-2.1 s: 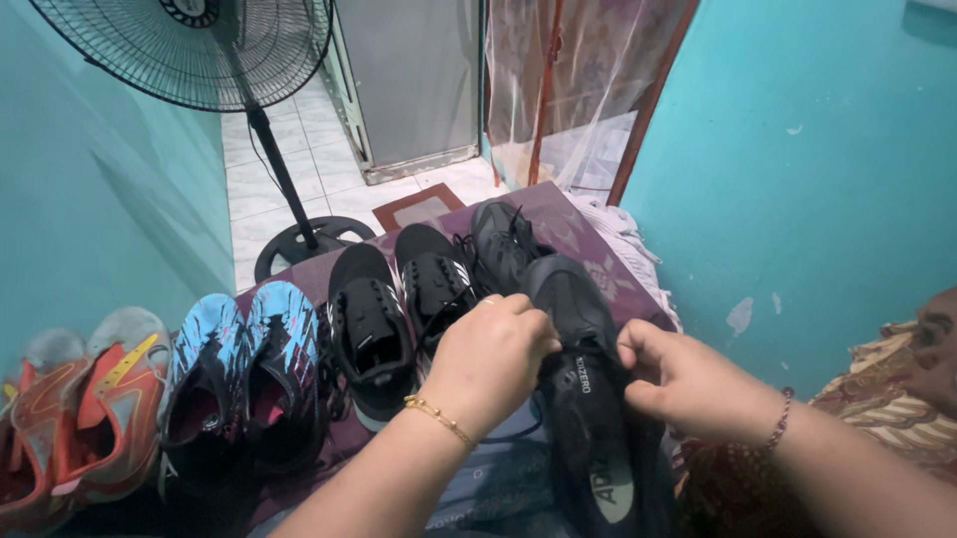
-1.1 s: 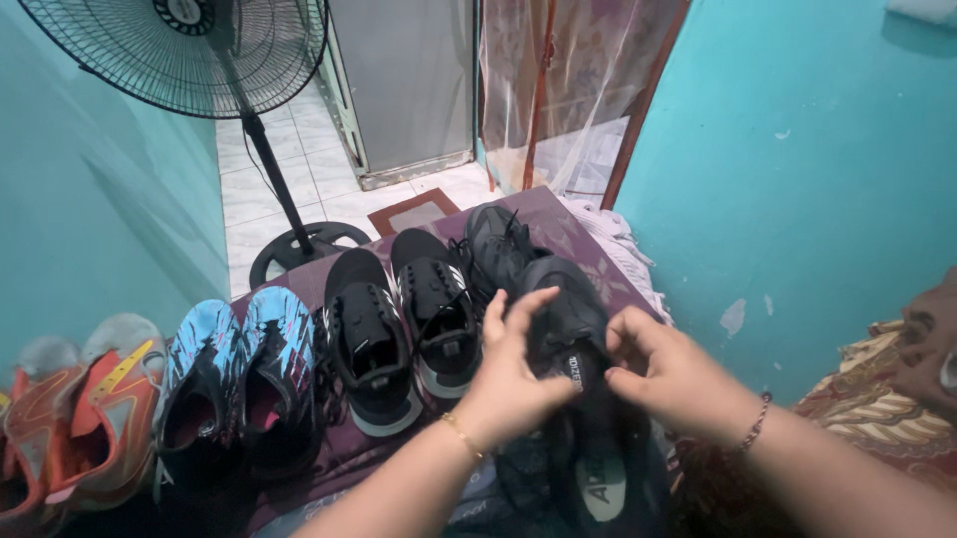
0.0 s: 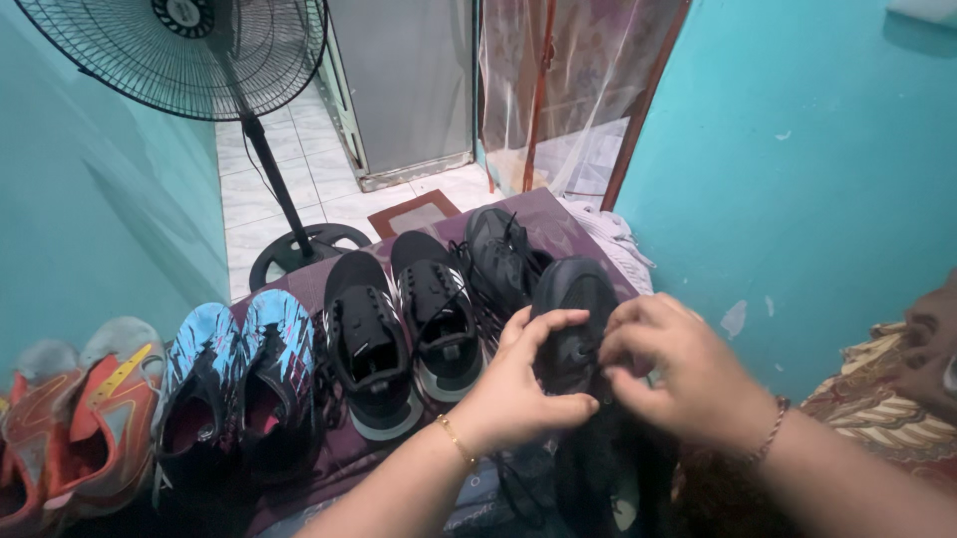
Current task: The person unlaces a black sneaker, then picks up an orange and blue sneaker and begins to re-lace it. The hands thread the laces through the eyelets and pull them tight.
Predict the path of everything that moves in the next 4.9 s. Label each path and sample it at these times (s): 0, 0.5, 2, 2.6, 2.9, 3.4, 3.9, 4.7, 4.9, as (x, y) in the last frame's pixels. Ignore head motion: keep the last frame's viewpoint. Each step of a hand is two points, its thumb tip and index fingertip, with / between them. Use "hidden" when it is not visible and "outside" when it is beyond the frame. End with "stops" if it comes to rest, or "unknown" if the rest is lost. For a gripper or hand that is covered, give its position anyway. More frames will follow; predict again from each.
black shoelace: (589, 356) (616, 341) (618, 339) (596, 356) (674, 294) (601, 360) (642, 346) (701, 266) (643, 266)
left hand: (588, 409)/(581, 316) (582, 409)/(579, 316) (585, 411)/(581, 319) (592, 415)/(583, 307) (596, 408)/(582, 305) (593, 419)/(587, 309) (584, 417)/(584, 313) (580, 400)/(570, 307) (606, 367)/(593, 280)
right hand: (611, 373)/(610, 352) (631, 328)/(628, 310) (648, 318)/(653, 312) (607, 375)/(612, 365) (688, 270)/(685, 275) (618, 356)/(624, 355) (673, 301)/(679, 287) (767, 228)/(760, 226) (693, 289)/(679, 281)

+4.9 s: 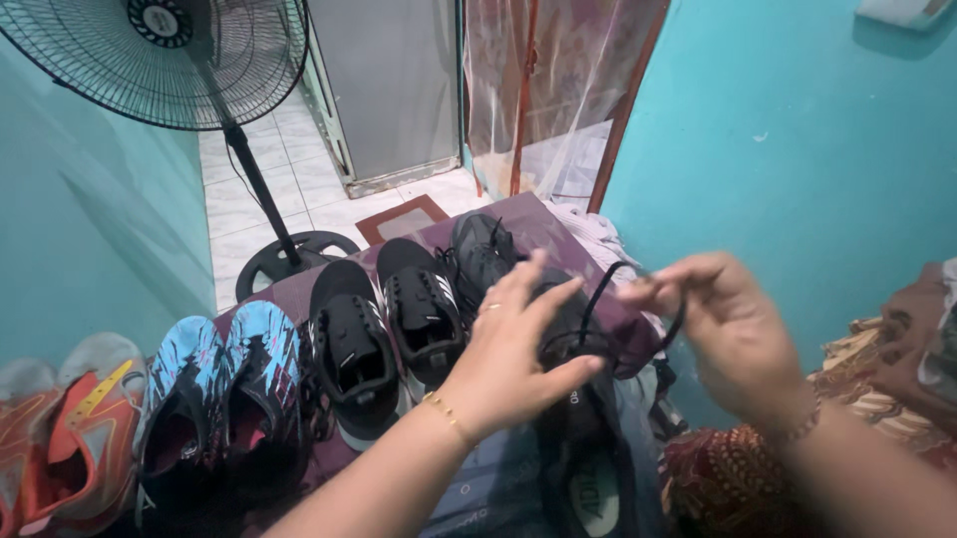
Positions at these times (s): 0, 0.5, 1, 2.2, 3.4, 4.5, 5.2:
black Adizero sneaker: (577, 403) (569, 399) (566, 378) (571, 391) (565, 400) (634, 269) (562, 266)
black shoelace: (621, 272) (569, 287) (414, 231) (520, 332) (562, 339) (633, 189) (564, 219)
left hand: (588, 373)/(573, 287) (557, 260)/(564, 287) (288, 116)/(331, 154) (524, 313)/(539, 313) (543, 329)/(521, 314) (496, 309)/(487, 264) (511, 298)/(503, 254)
right hand: (670, 294)/(656, 287) (571, 430)/(564, 369) (558, 467)/(531, 425) (571, 419)/(610, 286) (595, 365)/(592, 322) (679, 246)/(653, 222) (590, 253)/(567, 240)

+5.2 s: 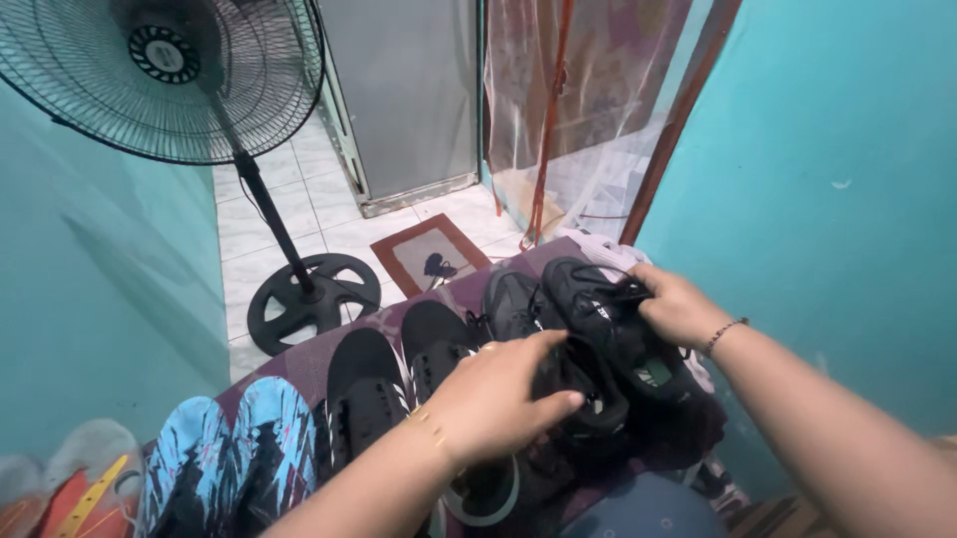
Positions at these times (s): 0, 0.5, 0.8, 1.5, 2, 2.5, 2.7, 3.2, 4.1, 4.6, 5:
black shoelace: (621, 276) (673, 269) (661, 232) (606, 154) (537, 118) (552, 246) (545, 258) (554, 252) stops
orange and pale blue sneaker: (15, 501) (15, 501) (15, 501) (15, 501) (15, 501) (15, 501) (15, 501) (15, 501) (15, 501) (142, 459) (57, 481)
left hand: (572, 401)/(556, 334) (585, 347)/(562, 325) (571, 257)/(583, 248) (599, 261)/(592, 250) (554, 237)/(550, 219) (555, 291)/(548, 286) (550, 301)/(549, 290) (523, 245)/(524, 248) (135, 496)/(90, 456) (150, 502)/(110, 485) outside/(12, 530)
right hand: (648, 313)/(620, 295) (642, 251)/(640, 259) (649, 230)/(624, 245) (617, 201)/(617, 200) (561, 155)/(559, 139) (572, 271)/(574, 253) (572, 274)/(554, 274) (585, 242)/(569, 238) (223, 418)/(221, 384) outside/(169, 511) (205, 433)/(203, 412)

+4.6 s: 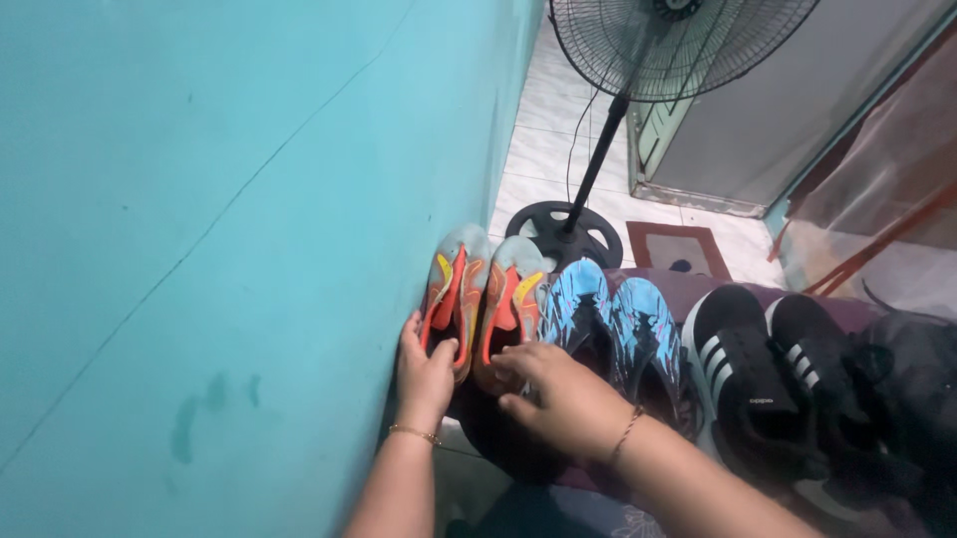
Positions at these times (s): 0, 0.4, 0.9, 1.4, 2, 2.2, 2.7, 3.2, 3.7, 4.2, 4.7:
orange and pale blue sneaker: (453, 303) (430, 286) (458, 296) (455, 299) (456, 301) (455, 301) (483, 254) (879, 369) outside outside outside
pale blue shoelace: hidden (527, 345) (530, 356) (533, 344) (599, 224) (725, 157) (831, 327) (929, 485) outside outside hidden
left hand: (450, 339)/(419, 309) (417, 349)/(392, 303) (433, 357)/(414, 305) (441, 358)/(418, 311) (440, 355)/(419, 310) (440, 356)/(419, 310) (471, 346)/(439, 282) (863, 494)/(798, 357) outside outside outside
right hand: (504, 404)/(496, 358) (543, 314)/(538, 296) (535, 326)/(543, 322) (530, 315)/(544, 310) (677, 85)/(671, 87) outside outside (934, 437)/(852, 399) outside outside outside

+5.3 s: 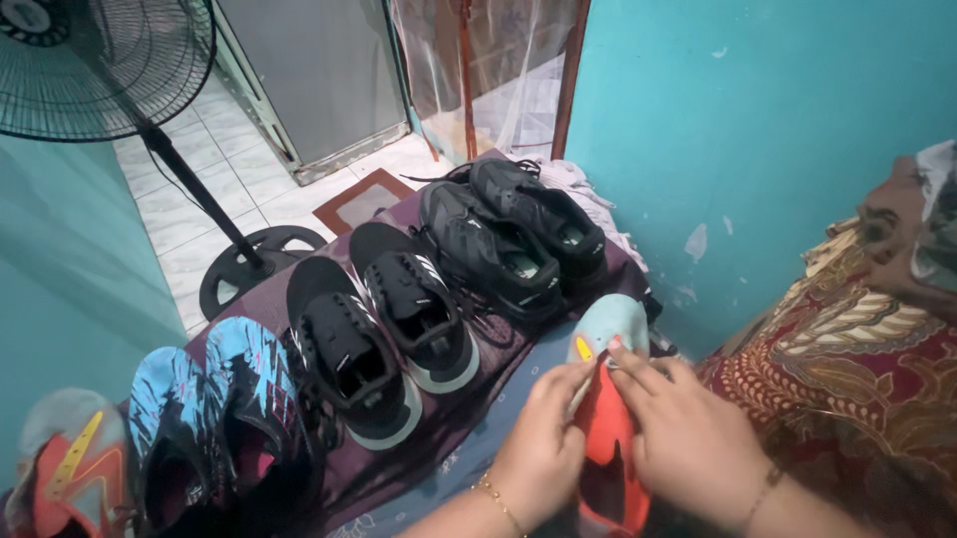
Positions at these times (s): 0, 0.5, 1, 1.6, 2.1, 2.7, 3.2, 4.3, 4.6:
orange and pale blue sneaker: (610, 415) (606, 415) (611, 416) (596, 395) (603, 404) stops
pale blue shoelace: hidden hidden (642, 327) (568, 265) (504, 268) (599, 305) (461, 263) (507, 249) (556, 256)
left hand: (568, 432)/(589, 366) (567, 434)/(584, 368) (612, 364)/(581, 304) (547, 227)/(558, 214) (445, 195)/(458, 181) (619, 327)/(623, 329) (315, 265)/(347, 264) (430, 238)/(446, 249) (470, 279)/(475, 286)
right hand: (641, 436)/(616, 364) (634, 429)/(603, 365) (651, 315)/(608, 294) (629, 342)/(587, 296) (618, 395)/(617, 417) (617, 304)/(609, 321) (623, 279)/(615, 293) (642, 250)/(629, 266) (687, 210)/(673, 213)

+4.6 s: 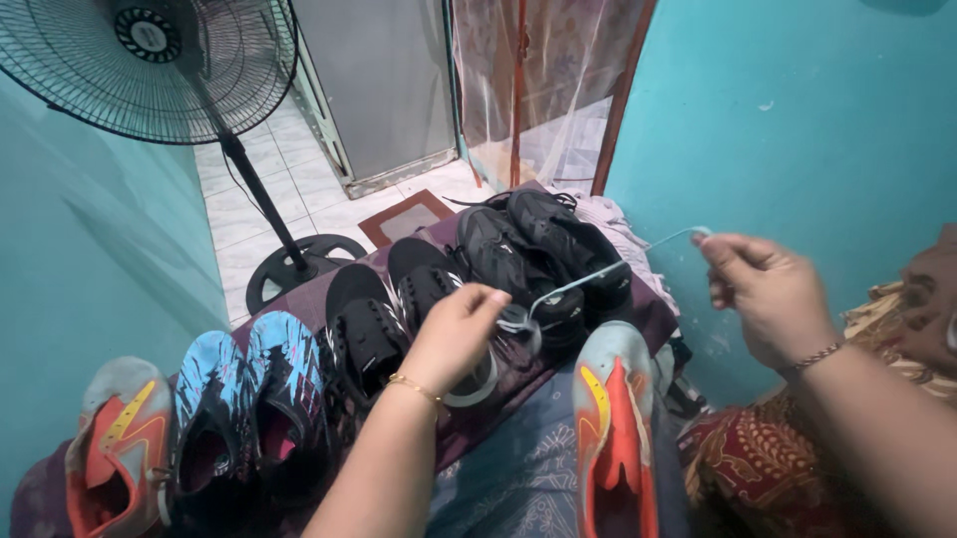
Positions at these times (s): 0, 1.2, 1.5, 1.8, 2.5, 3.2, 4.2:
pale blue shoelace: (583, 281) (604, 322) (608, 331) (614, 317) (626, 285) hidden hidden
left hand: (499, 296)/(503, 303) (586, 304)/(596, 285) (602, 341)/(591, 336) (588, 313)/(598, 324) (552, 309)/(527, 291) (615, 403)/(571, 331) (599, 395)/(591, 352)
right hand: (715, 248)/(702, 250) (648, 298)/(631, 289) (625, 346)/(627, 333) (643, 321)/(646, 313) (705, 259)/(732, 277) (641, 392)/(628, 296) (632, 480)/(612, 387)

